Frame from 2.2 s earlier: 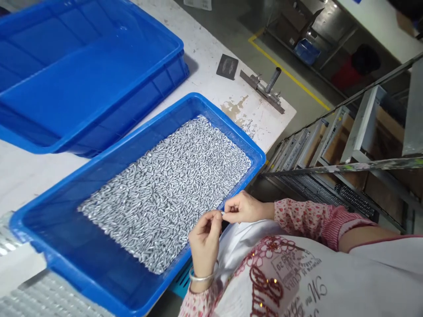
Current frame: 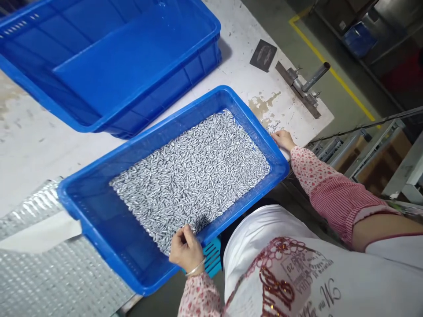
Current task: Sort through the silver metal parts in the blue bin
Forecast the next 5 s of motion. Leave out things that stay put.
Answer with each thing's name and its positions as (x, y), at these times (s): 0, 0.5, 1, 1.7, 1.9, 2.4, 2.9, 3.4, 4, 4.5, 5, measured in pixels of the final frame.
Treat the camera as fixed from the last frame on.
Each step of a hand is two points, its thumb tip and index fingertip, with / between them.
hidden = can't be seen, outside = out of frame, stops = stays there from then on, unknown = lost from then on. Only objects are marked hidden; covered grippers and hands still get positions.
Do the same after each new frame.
small silver metal part: hidden hidden hidden hidden hidden hidden hidden hidden (195, 178) (217, 173) (235, 163)
left hand: (188, 226)/(187, 228) (179, 236)/(187, 235) (142, 269)/(143, 262) (145, 266)/(145, 260) (145, 266)/(144, 260) (146, 268)/(145, 262) (144, 269)/(143, 263) (145, 270)/(145, 263) (152, 256)/(156, 243) (163, 252)/(175, 238) (156, 266)/(165, 255)
right hand: (272, 134)/(274, 142) (237, 146)/(239, 149) (224, 194)/(223, 192) (195, 180)/(193, 181) (192, 181)/(187, 178) (180, 203)/(179, 200) (158, 183)/(154, 178) (160, 179)/(159, 179) (191, 179)/(195, 177) (215, 174)/(219, 171) (233, 164)/(236, 162)

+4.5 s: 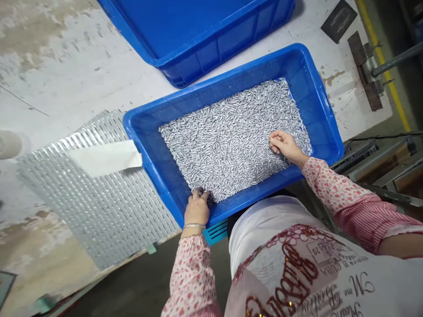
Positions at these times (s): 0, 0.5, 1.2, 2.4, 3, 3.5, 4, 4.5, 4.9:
small silver metal part: (270, 139) (290, 133) (348, 105) hidden hidden hidden hidden hidden hidden
small silver metal part: hidden hidden hidden hidden hidden hidden (300, 145) (293, 161) (291, 168)
left hand: (200, 201)/(209, 193) (198, 210)/(202, 203) (241, 183)/(240, 177) (285, 157)/(286, 146) (283, 120)/(278, 118) (289, 122)/(283, 126) (301, 142)/(292, 147) (293, 164)/(288, 164) (288, 172)/(284, 172)
right hand: (269, 139)/(270, 138) (290, 133)/(291, 133) (351, 102)/(350, 104) unknown

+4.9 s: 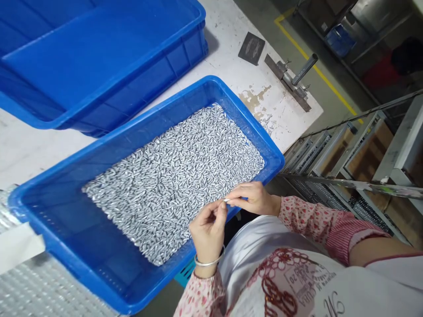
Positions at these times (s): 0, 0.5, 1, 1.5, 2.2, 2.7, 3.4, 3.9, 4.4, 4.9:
left hand: (224, 206)/(224, 204) (226, 210)/(226, 208) (227, 209)/(227, 208) (226, 201)/(227, 203) (205, 218)/(204, 215) (134, 278)/(141, 286) (117, 294)/(137, 284) (104, 312)/(132, 299) outside/(132, 299) (110, 309)/(133, 304)
right hand: (229, 204)/(225, 205) (230, 209)/(228, 208) (231, 207)/(230, 208) (232, 201)/(231, 201) (264, 125)/(263, 121) (249, 115)/(252, 124) (224, 179)/(225, 182) (215, 208)/(209, 209) (198, 219)/(195, 220) (167, 198)/(162, 199)

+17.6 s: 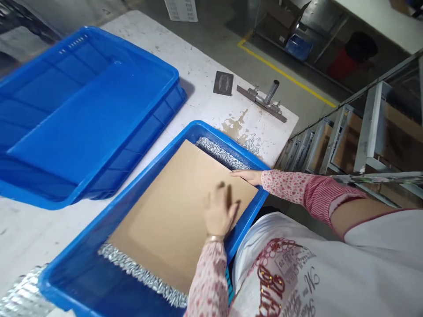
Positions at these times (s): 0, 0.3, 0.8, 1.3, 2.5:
cardboard sheet with silver side: (185, 215) (182, 214) (195, 206) (174, 209) (153, 217)
right hand: (228, 178)/(225, 180) (229, 181)/(224, 180) (234, 180)/(232, 179) (233, 172)/(230, 172) (224, 172)/(221, 170)

